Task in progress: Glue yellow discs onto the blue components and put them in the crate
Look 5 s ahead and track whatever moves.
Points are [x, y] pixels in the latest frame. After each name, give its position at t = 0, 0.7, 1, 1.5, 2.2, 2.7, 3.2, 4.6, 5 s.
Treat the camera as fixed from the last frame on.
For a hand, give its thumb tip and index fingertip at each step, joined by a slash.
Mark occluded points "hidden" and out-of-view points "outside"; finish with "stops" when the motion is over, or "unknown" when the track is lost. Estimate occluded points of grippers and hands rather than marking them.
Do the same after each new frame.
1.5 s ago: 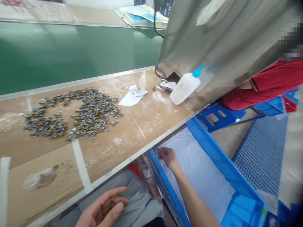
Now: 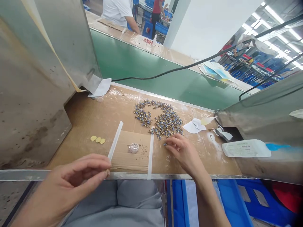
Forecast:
yellow disc: hidden [130, 173] [131, 174] [119, 166] stops
small blue component: [165, 144] [162, 147] [161, 148] [158, 150] [132, 150] [131, 149] [130, 150] [134, 148] [134, 148]
left hand: [109, 175]/[105, 171] [131, 171]/[134, 169] [132, 173]/[136, 168] [119, 164]/[125, 161] [117, 163]/[122, 159] stops
right hand: [168, 145]/[164, 146] [164, 153]/[160, 153] [164, 153]/[160, 152] [159, 151]/[159, 147] [139, 147]/[132, 147] [138, 148]/[132, 145] [136, 148]/[130, 146] [139, 147]/[136, 145] [139, 147]/[136, 145]

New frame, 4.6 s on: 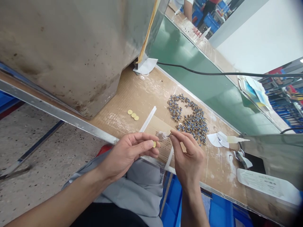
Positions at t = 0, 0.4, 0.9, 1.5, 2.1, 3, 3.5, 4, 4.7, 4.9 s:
yellow disc: [154, 144] [155, 145] [155, 145] [156, 146] [156, 146] [155, 145] [164, 156] [173, 163] [176, 166] [176, 167]
small blue component: [168, 136] [168, 136] [171, 137] [172, 134] [169, 131] [169, 132] [179, 157] [178, 164] [180, 167] [180, 167]
left hand: [156, 142]/[158, 141] [157, 142]/[158, 140] [158, 145]/[158, 143] [158, 146]/[159, 144] [159, 145]/[159, 143] [159, 144]/[159, 142] [166, 155]/[166, 152] [177, 158]/[177, 160] [182, 160]/[180, 162] [182, 161]/[180, 163]
right hand: [174, 136]/[170, 133] [174, 136]/[171, 133] [177, 139]/[173, 135] [178, 137]/[174, 132] [176, 133]/[169, 129] [176, 132]/[170, 128] [184, 161]/[184, 157] [185, 166]/[186, 166] [189, 169]/[186, 170] [189, 169]/[185, 169]

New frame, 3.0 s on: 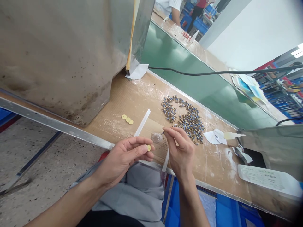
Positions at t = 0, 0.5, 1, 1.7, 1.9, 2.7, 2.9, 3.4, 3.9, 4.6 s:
yellow disc: [149, 148] [156, 158] [163, 163] [166, 166] stops
small blue component: [162, 133] [171, 157] [170, 164] [170, 167] [170, 167] [169, 166] stops
left hand: [151, 146]/[152, 144] [158, 156]/[159, 153] [166, 158]/[168, 160] [170, 159]/[171, 162] [171, 160]/[171, 162] [169, 159]/[169, 163] stops
right hand: [169, 133]/[163, 130] [177, 160]/[175, 157] [177, 165]/[175, 165] [180, 168]/[175, 168] [180, 168]/[175, 168] [180, 168]/[173, 169] [180, 169]/[172, 170] [180, 169]/[172, 169] [179, 174]/[168, 171] [179, 172]/[170, 169]

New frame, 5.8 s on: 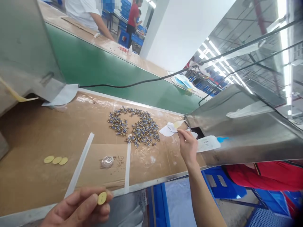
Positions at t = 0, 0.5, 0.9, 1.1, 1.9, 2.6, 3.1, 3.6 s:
yellow disc: hidden hidden hidden hidden hidden [145, 187] [135, 190] [135, 190]
small blue component: [176, 131] hidden hidden hidden [183, 132] [153, 184] [140, 188] [138, 190]
white paper scrap: [168, 130] [168, 130] [168, 130] [168, 130] [174, 130] [169, 131] stops
right hand: [180, 133]/[176, 131] [172, 132]/[167, 130] [172, 133]/[167, 132] [172, 133]/[167, 132] [188, 133]/[183, 131] [159, 183]/[158, 181] [149, 189]/[143, 189] [147, 189]/[141, 190]

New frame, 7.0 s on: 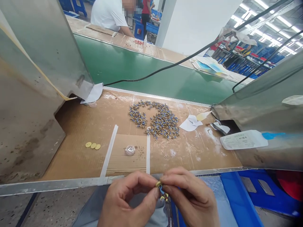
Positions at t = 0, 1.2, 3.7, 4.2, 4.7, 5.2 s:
left hand: [161, 187]/[160, 195] [166, 194]/[159, 199] unknown
right hand: [164, 184]/[160, 186] [162, 188]/[160, 191] [187, 177]/[186, 179] [185, 176]/[185, 178] [198, 175]/[196, 183] [171, 146]/[167, 145]

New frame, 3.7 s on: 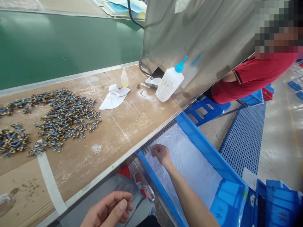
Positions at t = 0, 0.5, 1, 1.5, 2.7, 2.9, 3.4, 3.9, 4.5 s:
small blue component: hidden hidden hidden hidden hidden [34, 187] outside outside outside
right hand: [150, 148]/[152, 149] [149, 148]/[151, 149] [153, 143]/[156, 149] [70, 157]/[69, 158] [40, 177]/[60, 160] [27, 188]/[41, 174] outside outside outside

